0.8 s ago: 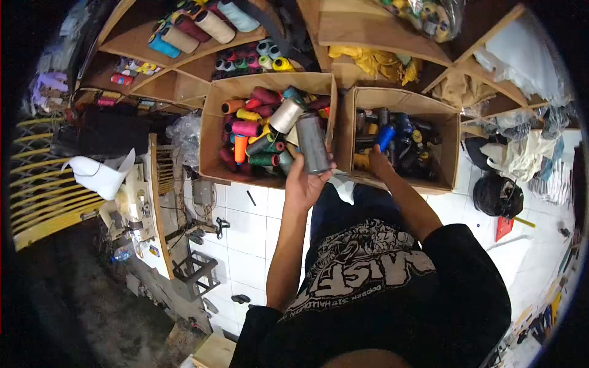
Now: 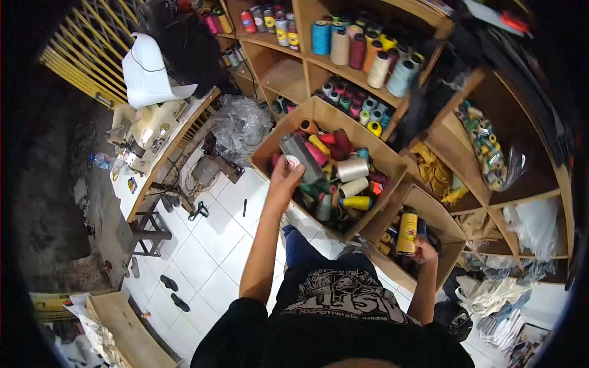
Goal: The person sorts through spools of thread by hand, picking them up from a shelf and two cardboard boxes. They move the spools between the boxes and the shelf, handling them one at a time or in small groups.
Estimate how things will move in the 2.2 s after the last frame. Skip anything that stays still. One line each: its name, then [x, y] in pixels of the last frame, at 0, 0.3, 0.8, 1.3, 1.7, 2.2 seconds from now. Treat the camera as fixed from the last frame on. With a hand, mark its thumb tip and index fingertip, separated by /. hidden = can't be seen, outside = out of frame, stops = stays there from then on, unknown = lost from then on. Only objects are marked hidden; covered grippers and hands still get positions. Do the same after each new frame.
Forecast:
gray thread spool: [300, 157] [239, 81] [250, 36] [270, 25] stops
yellow labeled thread spool: [407, 233] [341, 180] [294, 169] [258, 77] [257, 54] [258, 23]
left hand: [301, 164]/[298, 152] [246, 91]/[240, 82] [254, 45]/[250, 35] [271, 32]/[270, 23] [245, 42]/[253, 33] [254, 33]/[254, 23]
right hand: [412, 239]/[404, 236] [343, 190]/[341, 183] [290, 176]/[296, 172] [247, 83]/[259, 80] [247, 62]/[261, 52] [241, 53]/[255, 39]

